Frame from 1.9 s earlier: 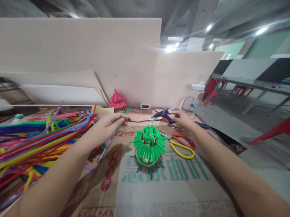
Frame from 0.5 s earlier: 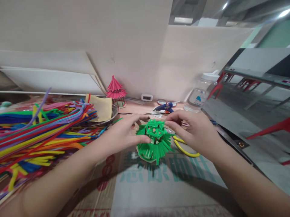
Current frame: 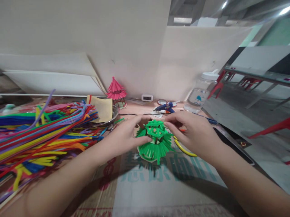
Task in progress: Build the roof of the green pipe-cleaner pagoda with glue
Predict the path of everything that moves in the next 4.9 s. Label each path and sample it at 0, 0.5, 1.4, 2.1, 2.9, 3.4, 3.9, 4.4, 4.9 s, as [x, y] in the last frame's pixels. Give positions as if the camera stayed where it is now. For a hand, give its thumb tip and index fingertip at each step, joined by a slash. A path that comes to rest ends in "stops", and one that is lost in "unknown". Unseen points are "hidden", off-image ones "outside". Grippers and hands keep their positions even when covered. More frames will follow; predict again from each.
green pipe-cleaner pagoda: [155, 141] [154, 141] [153, 141] [154, 142] [153, 140] [152, 135] [149, 140] [149, 141] [151, 135]
left hand: [152, 138]/[154, 120] [152, 138]/[152, 120] [148, 123]/[148, 123] [147, 126]/[155, 124] [154, 135]/[152, 109] [149, 135]/[155, 116] [149, 138]/[153, 132] [149, 139]/[154, 136] [144, 123]/[147, 113]
right hand: [166, 124]/[164, 125] [166, 125]/[163, 127] [166, 125]/[163, 128] [172, 125]/[158, 127] [167, 130]/[161, 125] [160, 131]/[157, 135] [160, 134]/[158, 141] [160, 134]/[156, 142] [160, 130]/[156, 135]

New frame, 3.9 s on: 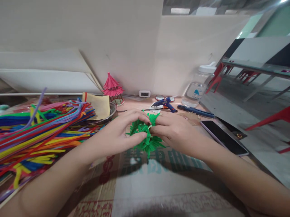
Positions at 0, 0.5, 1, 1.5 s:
left hand: [145, 133]/[149, 127] [145, 134]/[150, 131] [139, 118]/[143, 108] [145, 125]/[146, 119]
right hand: [156, 128]/[155, 136] [156, 129]/[153, 137] [156, 125]/[153, 130] [155, 126]/[154, 132]

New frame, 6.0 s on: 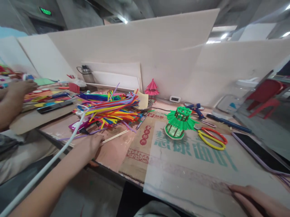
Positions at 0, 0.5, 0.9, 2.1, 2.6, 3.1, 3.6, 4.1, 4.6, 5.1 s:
plain wooden chopstick: [114, 137] [180, 113] [184, 125] [199, 118] [205, 115] [209, 116] [190, 128] [182, 132] [180, 133] [186, 129]
plain wooden chopstick: [113, 136] [178, 112] [184, 124] [171, 110] [132, 126] [136, 130] [156, 121] [183, 131] [184, 133] [190, 128]
left hand: [100, 143]/[101, 144] [181, 128]/[172, 130] [190, 132]/[184, 135] [176, 116]/[169, 115] [140, 111]/[137, 113] [139, 128]/[137, 128] [159, 117]/[157, 117] [184, 130]/[180, 131] [186, 130]/[179, 133] [188, 138]/[185, 140]

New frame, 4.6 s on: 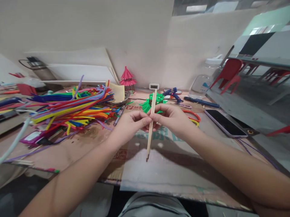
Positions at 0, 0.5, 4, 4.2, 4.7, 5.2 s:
plain wooden chopstick: [152, 124] [157, 118] [181, 108] [181, 108] [176, 103] [173, 99]
plain wooden chopstick: [150, 124] [156, 118] [177, 107] [177, 107] [171, 102] [168, 97]
left hand: [156, 120]/[151, 123] [159, 127]/[158, 129] [108, 102]/[109, 98] [109, 102]/[109, 98] [110, 102]/[110, 98] [105, 87]/[103, 88]
right hand: [147, 117]/[148, 116] [153, 107]/[156, 112] [171, 107]/[174, 114] [172, 107]/[175, 115] [168, 103]/[172, 113] unknown

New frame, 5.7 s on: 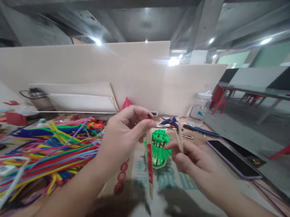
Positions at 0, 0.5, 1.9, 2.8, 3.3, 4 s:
plain wooden chopstick: [182, 145] [192, 158] [189, 174] [185, 174] [182, 166] [182, 170]
plain wooden chopstick: [179, 146] [189, 158] [185, 169] [183, 173] [180, 165] [179, 169]
chopsticks in red-printed wrapper: [150, 160] [178, 176] [175, 174] [166, 155] [167, 153] [169, 152]
left hand: [155, 118]/[149, 119] [181, 145]/[181, 155] [177, 137]/[170, 143] [177, 139]/[170, 134] [177, 141]/[174, 137] [173, 133]/[172, 144]
right hand: [173, 152]/[168, 154] [177, 155]/[178, 164] [179, 154]/[176, 161] [173, 149]/[176, 159] [175, 151]/[171, 159] [169, 166]/[171, 182]

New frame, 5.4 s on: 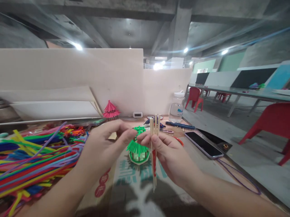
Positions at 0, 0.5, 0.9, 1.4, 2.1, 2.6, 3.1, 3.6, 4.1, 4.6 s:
plain wooden chopstick: [158, 148] [150, 159] [153, 149] [159, 143] [159, 144] [159, 139] [158, 139] [157, 133] [126, 123] [132, 123]
plain wooden chopstick: [155, 148] [147, 160] [148, 151] [154, 149] [161, 144] [106, 179] [53, 212] hidden hidden hidden
chopsticks in red-printed wrapper: [154, 155] [146, 163] [144, 148] hidden hidden outside outside hidden hidden hidden
left hand: [141, 132]/[136, 141] [142, 130]/[141, 137] [147, 136]/[144, 143] unknown
right hand: [151, 134]/[142, 145] [141, 143]/[133, 152] [143, 143]/[136, 146] [154, 131]/[144, 135] [159, 121]/[146, 126] [160, 121]/[158, 128] [157, 126]/[156, 128] [153, 132]/[150, 135] [167, 121]/[164, 123] [179, 126]/[179, 123]

